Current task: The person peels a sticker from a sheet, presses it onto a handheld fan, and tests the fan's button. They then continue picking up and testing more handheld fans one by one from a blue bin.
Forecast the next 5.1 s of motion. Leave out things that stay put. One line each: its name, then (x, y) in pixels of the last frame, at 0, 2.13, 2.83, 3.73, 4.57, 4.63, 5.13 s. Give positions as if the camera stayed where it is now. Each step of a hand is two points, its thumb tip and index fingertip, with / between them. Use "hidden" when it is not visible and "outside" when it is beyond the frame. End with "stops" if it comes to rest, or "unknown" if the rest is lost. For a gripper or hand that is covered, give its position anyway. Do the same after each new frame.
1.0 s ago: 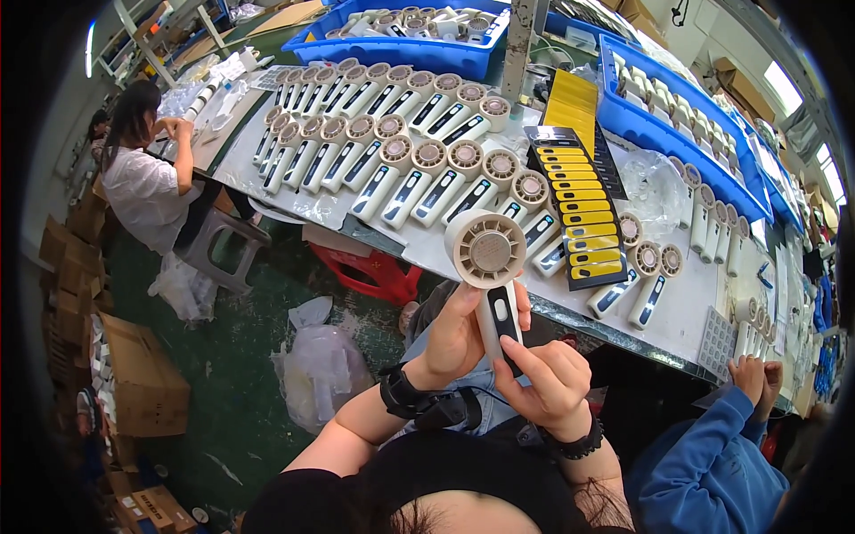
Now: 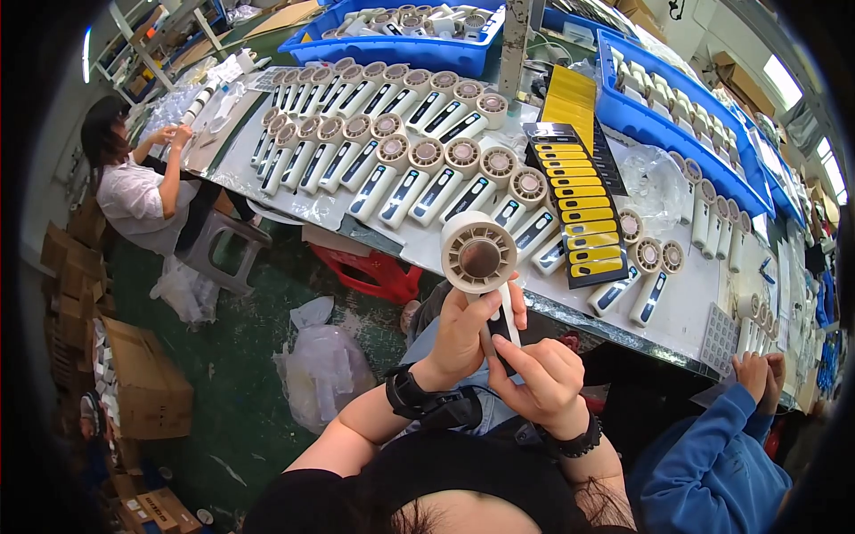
white handheld fan: (488, 287) (505, 273) (502, 274) (496, 274) (487, 267) stops
left hand: (495, 294)/(515, 272) (506, 296)/(522, 267) (500, 283)/(519, 268) (496, 275)/(502, 266) (456, 262)/(505, 249) stops

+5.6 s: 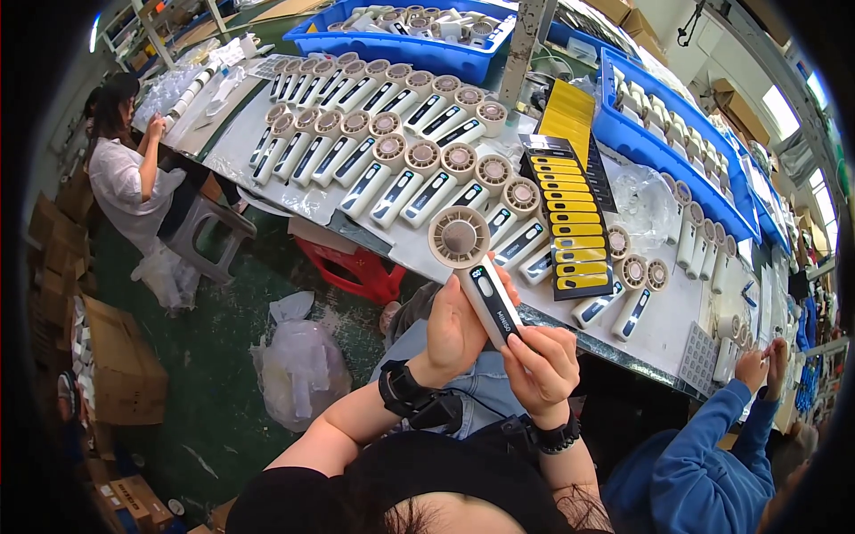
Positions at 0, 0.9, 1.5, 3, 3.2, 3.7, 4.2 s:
left hand: (446, 271)/(494, 254) (470, 277)/(492, 252) (480, 291)/(487, 256) (492, 299)/(497, 258) stops

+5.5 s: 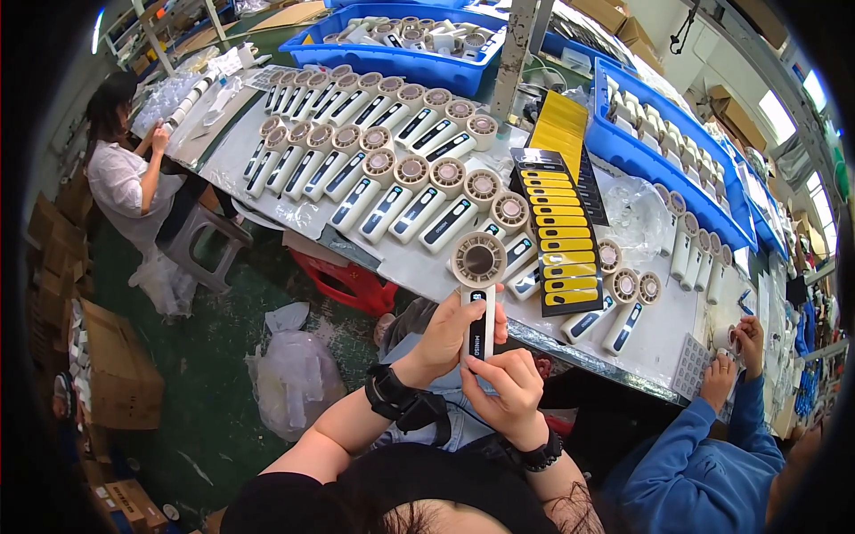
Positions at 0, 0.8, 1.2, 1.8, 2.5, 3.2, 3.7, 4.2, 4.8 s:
white handheld fan: (478, 295) (485, 291) (485, 290) (485, 293) (467, 293) (443, 325) (444, 323) (481, 293) (661, 342)
left hand: (480, 301)/(498, 289) (491, 313)/(505, 282) (493, 322)/(503, 283) (483, 345)/(503, 287) (472, 297)/(485, 281) (439, 315)/(458, 334) (441, 324)/(451, 325) (485, 305)/(491, 284) (496, 318)/(517, 290)
right hand: (469, 371)/(473, 362) (475, 370)/(487, 364) (475, 370)/(486, 365) (480, 362)/(495, 343) (472, 371)/(503, 303) (607, 328)/(644, 305) (620, 324)/(651, 309) (471, 368)/(507, 302) (640, 360)/(653, 351)

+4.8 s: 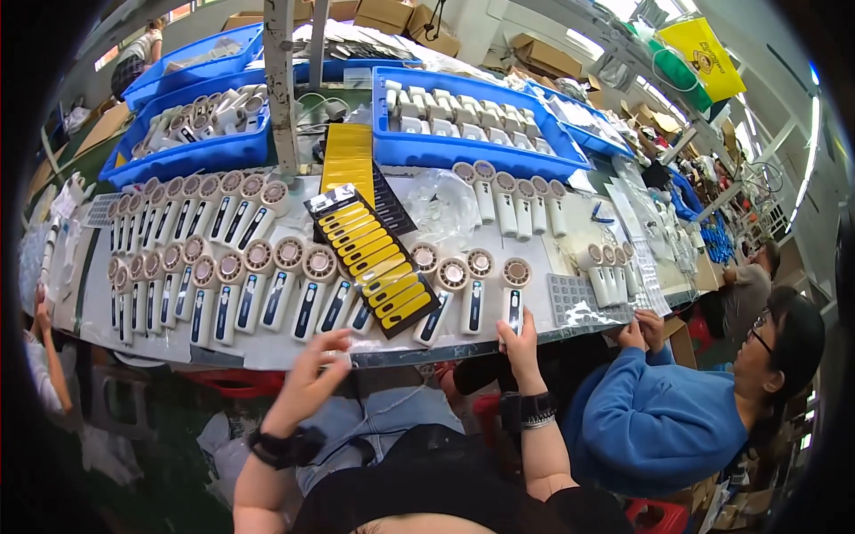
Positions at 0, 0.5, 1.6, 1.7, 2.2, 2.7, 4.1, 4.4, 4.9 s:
white handheld fan: hidden hidden (186, 143) (186, 143) (190, 145) (145, 113) (109, 154) (111, 157) (111, 174)
left hand: (342, 364)/(346, 333) (225, 314)/(237, 291) (133, 337)/(137, 329) (129, 333)/(134, 325) (124, 317)/(131, 317) (122, 287)/(128, 282) (123, 296)/(126, 282) stops
right hand: (502, 323)/(511, 308) (515, 295)/(526, 275) (204, 143)/(210, 124) (201, 143)/(207, 121) (190, 151)/(200, 135) (144, 116)/(144, 123) (106, 161)/(108, 163) (107, 165)/(109, 165) (106, 180)/(110, 181)

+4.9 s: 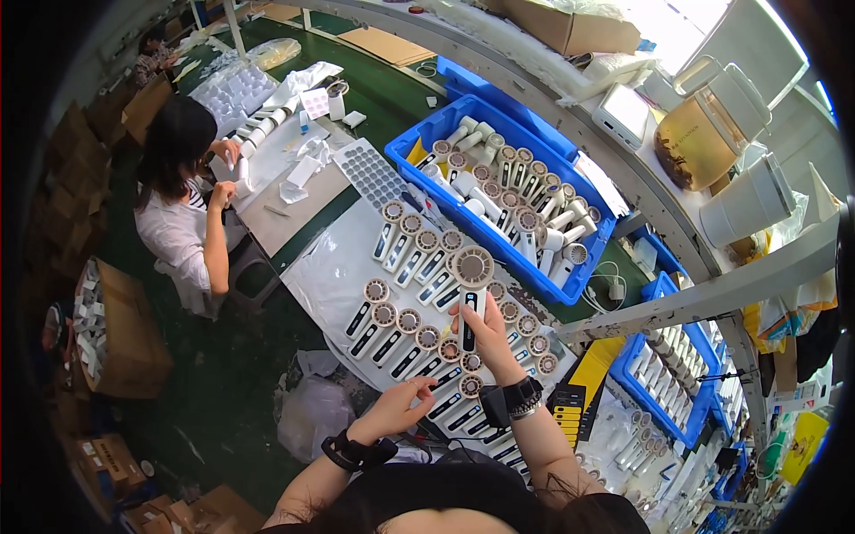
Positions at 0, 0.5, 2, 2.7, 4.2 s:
white handheld fan: (472, 296) (443, 318) (389, 351) (400, 354) (388, 362)
white handheld fan: (476, 195) (476, 195) (496, 183) (494, 242) (482, 273)
left hand: (432, 402)/(434, 382) (450, 356)/(439, 323) (405, 356)/(397, 351) (419, 360)/(412, 352) (408, 370)/(400, 360)
right hand: (467, 306)/(464, 294) (440, 325)/(437, 311) (484, 202)/(494, 200) (496, 249)/(488, 244) (482, 284)/(478, 272)

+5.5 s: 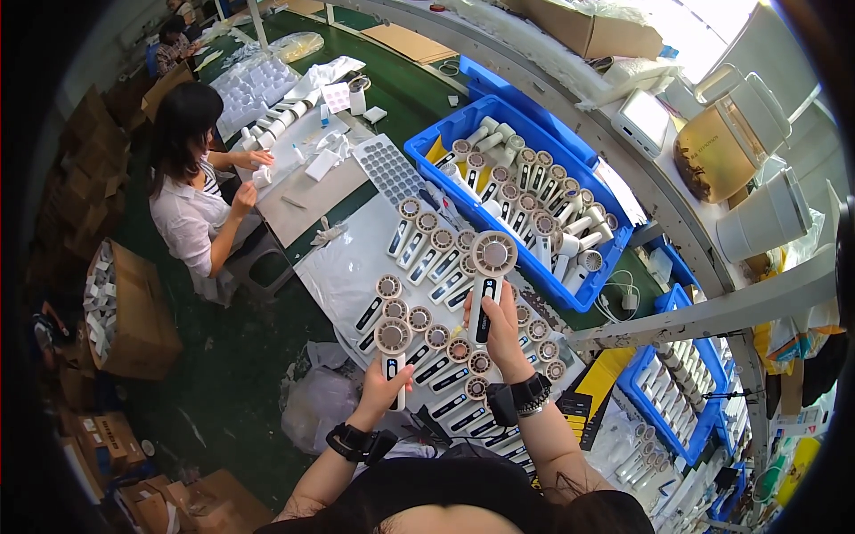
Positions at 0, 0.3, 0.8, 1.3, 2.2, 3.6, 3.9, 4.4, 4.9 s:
white handheld fan: (393, 360) (393, 361) (395, 361) (396, 362) (391, 360) (348, 331) (345, 328) (321, 282) (345, 261)
white handheld fan: (488, 283) (487, 283) (484, 285) (483, 286) (477, 298) (422, 338) (408, 333) (353, 277) (364, 273)
left hand: (411, 367)/(403, 360) (411, 368)/(404, 360) (412, 369)/(404, 359) (413, 371)/(405, 359) (407, 366)/(402, 356) (364, 341)/(353, 331) (359, 338)/(349, 328) (336, 291)/(324, 289) (348, 273)/(338, 259)
right hand: (486, 298)/(483, 282) (486, 298)/(482, 281) (483, 299)/(480, 283) (483, 300)/(480, 285) (482, 302)/(474, 294) (410, 353)/(417, 339) (395, 351)/(401, 336) (338, 292)/(349, 287) (349, 283)/(367, 276)

